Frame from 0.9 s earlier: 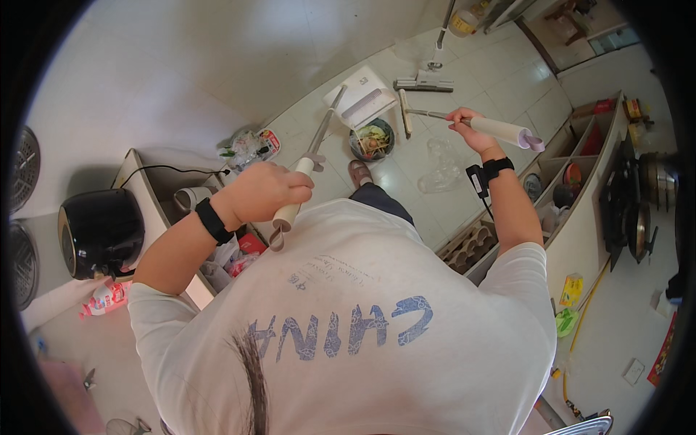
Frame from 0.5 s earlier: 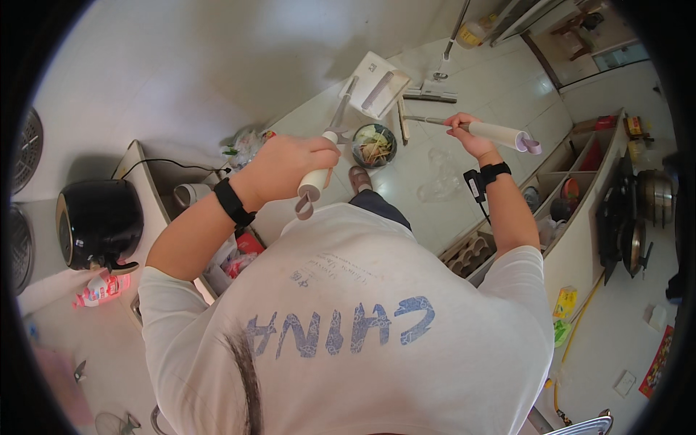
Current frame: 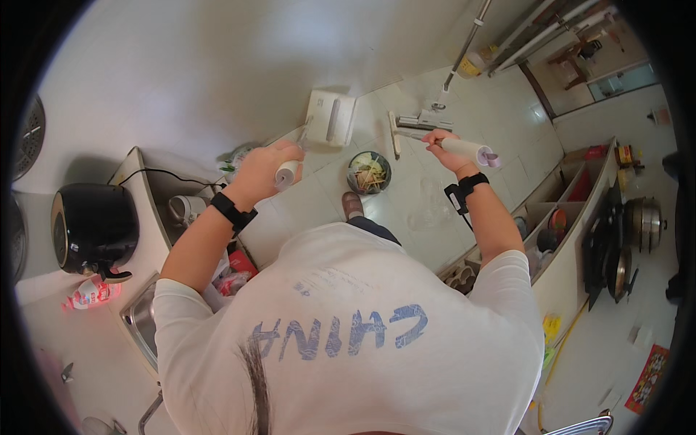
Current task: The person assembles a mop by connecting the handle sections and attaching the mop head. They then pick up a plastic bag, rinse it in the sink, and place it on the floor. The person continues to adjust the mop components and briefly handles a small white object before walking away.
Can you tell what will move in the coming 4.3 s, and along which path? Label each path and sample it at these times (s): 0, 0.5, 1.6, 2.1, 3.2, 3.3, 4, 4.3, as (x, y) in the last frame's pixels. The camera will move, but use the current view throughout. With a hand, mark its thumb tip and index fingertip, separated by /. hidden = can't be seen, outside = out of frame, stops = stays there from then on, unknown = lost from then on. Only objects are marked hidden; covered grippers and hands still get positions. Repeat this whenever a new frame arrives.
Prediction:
white long-handled dustpan: (329, 119) (315, 157) (301, 149) (318, 159) (323, 147) stops
broom with white grip: (419, 138) (355, 140) (368, 126) (375, 109) (240, 128) stops
left hand: (299, 168)/(299, 157) (289, 136)/(283, 132) (307, 142)/(308, 120) (310, 117)/(315, 103) (331, 159)/(325, 157) (342, 168)/(336, 165) (342, 180)/(342, 183) (340, 186)/(341, 187)
right hand: (428, 144)/(428, 144) (359, 122)/(357, 120) (293, 97)/(289, 98) (322, 76)/(323, 66) (417, 207)/(417, 206) (416, 210)/(415, 210) (389, 193)/(388, 193) (393, 194)/(391, 197)

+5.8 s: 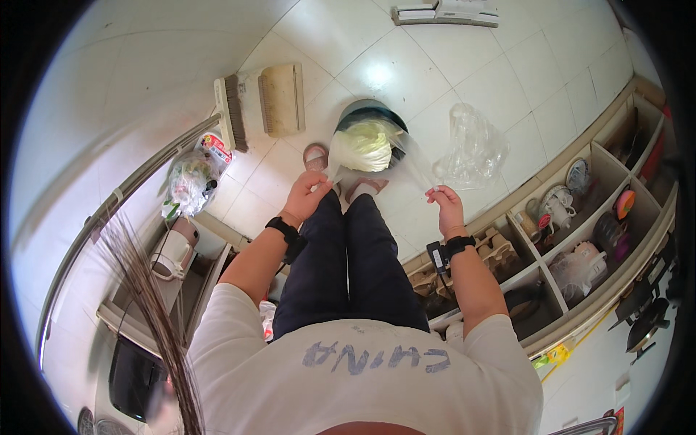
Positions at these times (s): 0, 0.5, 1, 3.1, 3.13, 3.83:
clear trash bag of food scraps: (365, 149) (373, 157) (369, 170) (635, 156) (637, 151) hidden
left hand: (327, 182)/(327, 182) (373, 193)/(384, 187) (378, 216)/(386, 215) unknown
right hand: (431, 193)/(429, 192) (398, 202)/(388, 173) (382, 214)/(367, 192) (667, 171)/(668, 151) unknown

